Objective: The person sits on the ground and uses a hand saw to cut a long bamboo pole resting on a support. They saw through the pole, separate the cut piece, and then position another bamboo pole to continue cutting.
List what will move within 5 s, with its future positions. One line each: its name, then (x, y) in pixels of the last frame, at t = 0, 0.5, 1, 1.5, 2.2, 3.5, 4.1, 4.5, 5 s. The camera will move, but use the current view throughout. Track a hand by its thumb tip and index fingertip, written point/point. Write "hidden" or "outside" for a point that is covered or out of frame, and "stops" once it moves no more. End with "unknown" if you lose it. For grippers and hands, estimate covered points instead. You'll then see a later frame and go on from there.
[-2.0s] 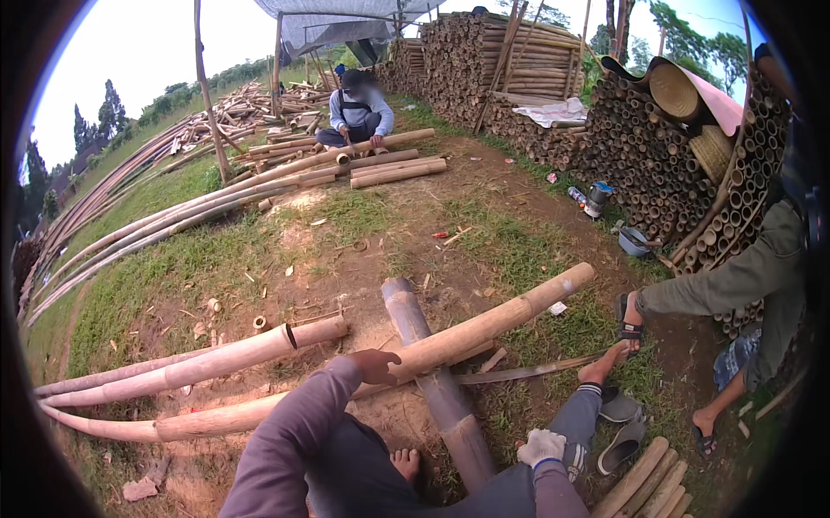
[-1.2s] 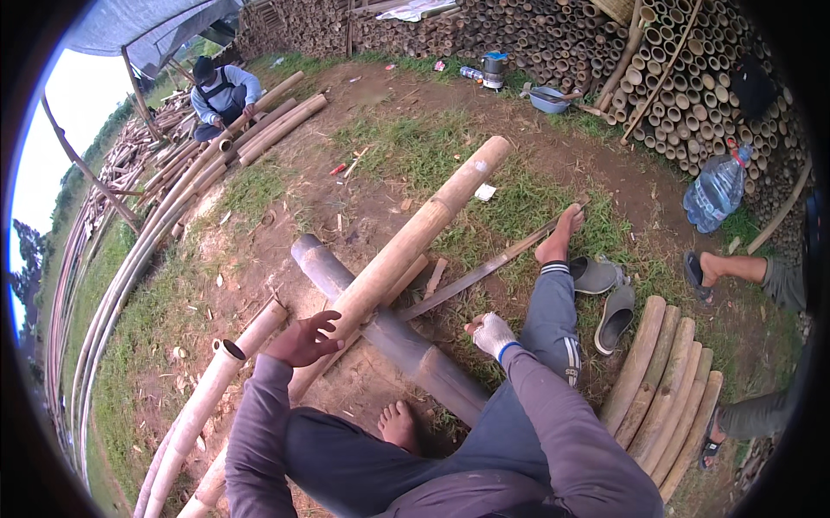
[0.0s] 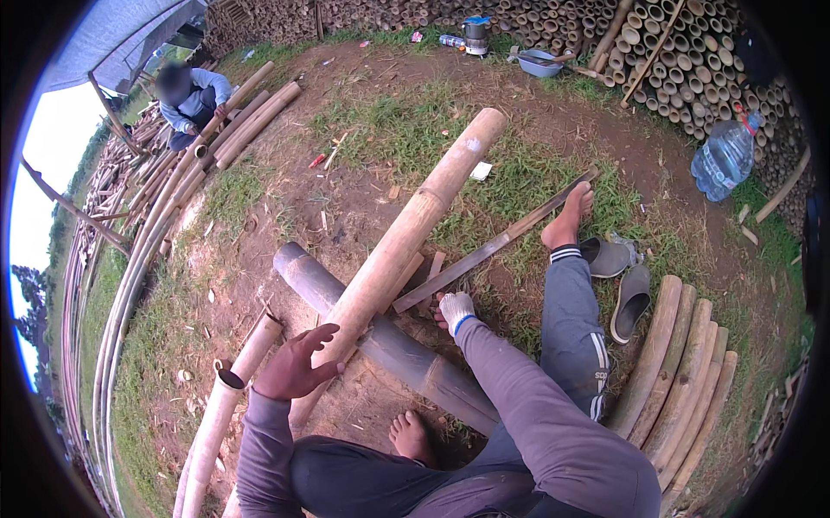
flat bamboo measuring strip: (495, 243) (499, 244) (465, 223) (422, 221) (405, 229) (400, 216) stops
hand saw with orange handle: hidden hidden hidden hidden hidden (623, 312) (392, 449) (360, 430) (368, 426)
left hand: (345, 369)/(334, 327) (366, 357)/(355, 314) (381, 368)/(389, 342) (343, 370)/(333, 333) (340, 353)/(328, 318) (333, 342)/(325, 317) (336, 340)/(330, 315) stops
right hand: (440, 297)/(438, 298) (445, 283)/(443, 286) (441, 282)/(425, 280) (381, 255)/(393, 257) (401, 280)/(407, 287) (631, 365)/(637, 353) (453, 505)/(453, 479) (400, 485)/(393, 460) (400, 473)/(393, 452)

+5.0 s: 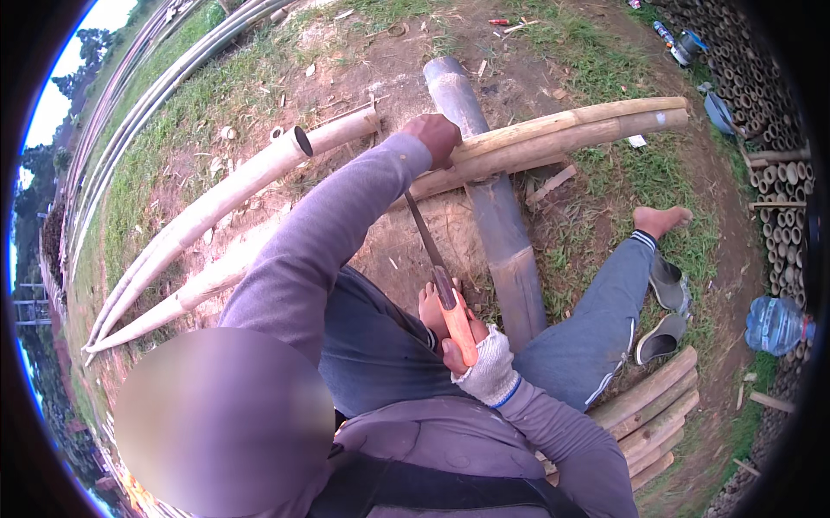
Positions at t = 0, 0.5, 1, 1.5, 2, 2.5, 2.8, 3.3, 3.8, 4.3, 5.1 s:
long pale bamboo pole: (433, 183) (433, 183) (433, 183) (433, 183) (410, 183) (423, 181) (427, 180) (423, 180) (418, 183) (418, 183) (425, 179)
flat bamboo measuring strip: (565, 120) (566, 120) (636, 144) (614, 190) stops
hand saw with orange handle: (438, 265) (435, 260) (450, 277) (484, 264) (540, 250) (500, 210) (482, 212) (478, 218) (490, 259) (494, 271) (466, 182)
left hand: (447, 169)/(456, 143) (443, 169)/(450, 145) (533, 186)/(533, 156) (590, 176)/(596, 130) (345, 236)/(343, 193) (386, 220)/(384, 180) (394, 217)/(386, 181) (396, 220)/(388, 177) (395, 221)/(383, 185) (392, 221)/(382, 184) (398, 219)/(389, 179)
right hand: (437, 334)/(444, 307) (437, 325)/(444, 296) (456, 364)/(462, 341) (480, 354)/(495, 326) (520, 325)/(537, 317) (503, 292)/(516, 289) (501, 291)/(509, 287) (500, 295)/(507, 284) (508, 336)/(519, 305) (511, 347)/(522, 318) (492, 247)/(501, 223)

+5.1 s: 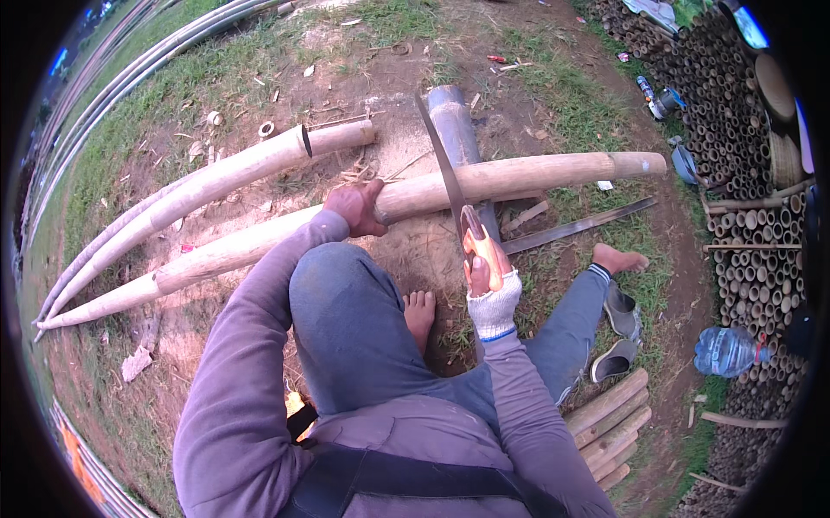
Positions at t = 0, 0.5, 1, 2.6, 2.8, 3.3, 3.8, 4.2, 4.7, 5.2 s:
hand saw with orange handle: (459, 205) (464, 229) (473, 262) (468, 244) (456, 214) (455, 208) (456, 191) (462, 209) (462, 231) (468, 263)
right hand: (478, 264)/(485, 244) (479, 283)/(488, 260) (492, 326)/(498, 302) (485, 307)/(488, 288) (473, 263)/(482, 244) (474, 266)/(482, 247) (470, 236)/(476, 221) (470, 264)/(480, 246) (470, 290)/(483, 268) (477, 327)/(490, 301)

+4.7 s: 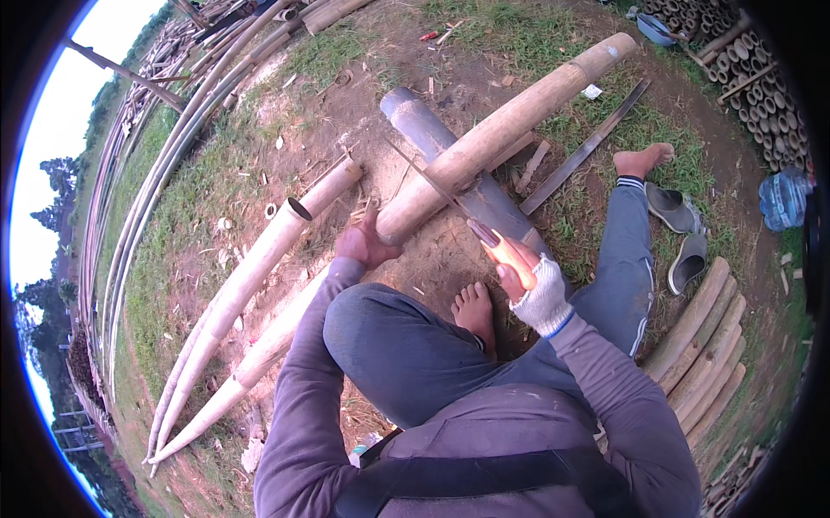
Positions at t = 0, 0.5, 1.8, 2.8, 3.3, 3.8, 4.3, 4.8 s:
hand saw with orange handle: (464, 216) (485, 244) (492, 242) (507, 261) (484, 238) (451, 217) (467, 226) (465, 224)
left hand: (399, 253)/(374, 210) (397, 253)/(374, 212) (399, 256)/(371, 235) (399, 250)/(375, 227) (402, 253)/(376, 227) (397, 257)/(371, 233) (395, 248)/(368, 223) (396, 244)/(370, 217)
right hand: (497, 269)/(503, 241) (519, 301)/(523, 270) (549, 300)/(561, 297) (553, 327)/(559, 322) (535, 293)/(546, 291) (500, 260)/(513, 259) (520, 270)/(534, 271) (508, 263)/(519, 262)

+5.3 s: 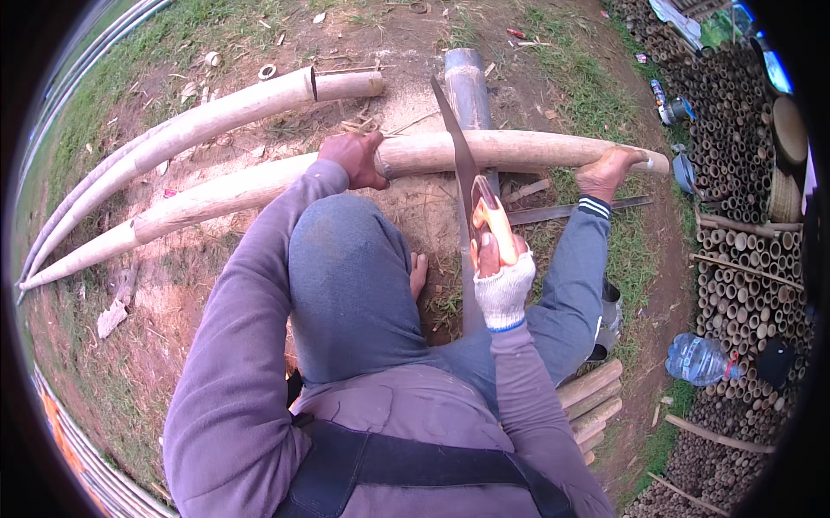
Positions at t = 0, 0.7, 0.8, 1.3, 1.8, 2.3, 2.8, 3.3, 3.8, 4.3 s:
long pale bamboo pole: (409, 153) (410, 157) (412, 157) (427, 158) (412, 157) (409, 156) (405, 156) (403, 156) (405, 155) (413, 154)
hand saw with orange handle: (469, 179) (491, 259) (475, 196) (492, 226) (492, 249) (493, 256) (486, 252) (481, 252) (480, 253) (469, 147)
left hand: (384, 185)/(372, 146) (385, 191)/(378, 151) (387, 192)/(381, 151) (399, 177)/(390, 138) (385, 180)/(374, 144) (382, 185)/(375, 146) (382, 187)/(370, 151) (379, 186)/(374, 146) (383, 189)/(372, 153) (393, 186)/(381, 141)
right hand: (486, 234)/(490, 240) (496, 335)/(498, 337) (487, 251)/(491, 253) (501, 290)/(506, 292) (505, 311)/(509, 311) (505, 325)/(508, 329) (495, 319)/(502, 323) (491, 323)/(495, 326) (489, 322)/(495, 321) (480, 198)/(486, 190)

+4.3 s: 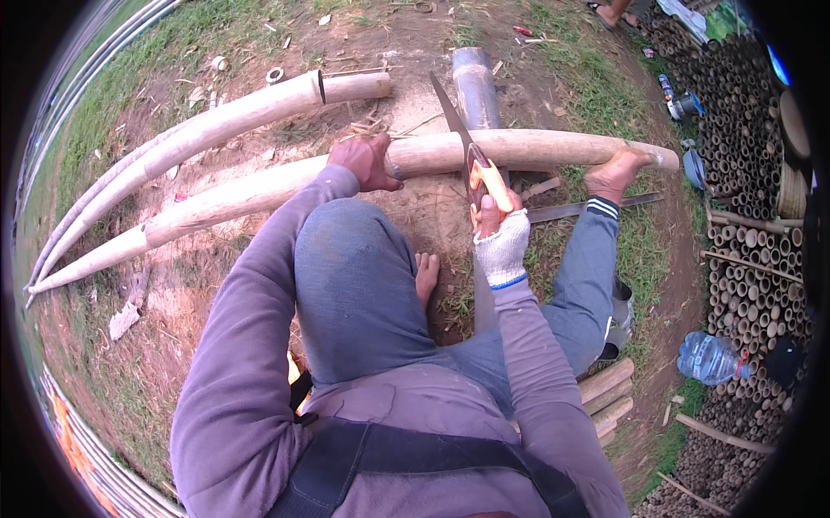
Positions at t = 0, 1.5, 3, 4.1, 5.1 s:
long pale bamboo pole: (415, 155) (410, 158) (397, 159) stops
hand saw with orange handle: (469, 146) (524, 271) (488, 238) (489, 266) (478, 257)
right hand: (483, 197)/(489, 189) (530, 351)/(539, 341) (499, 311)/(510, 305) (498, 327)/(503, 325) (477, 323)/(491, 313)

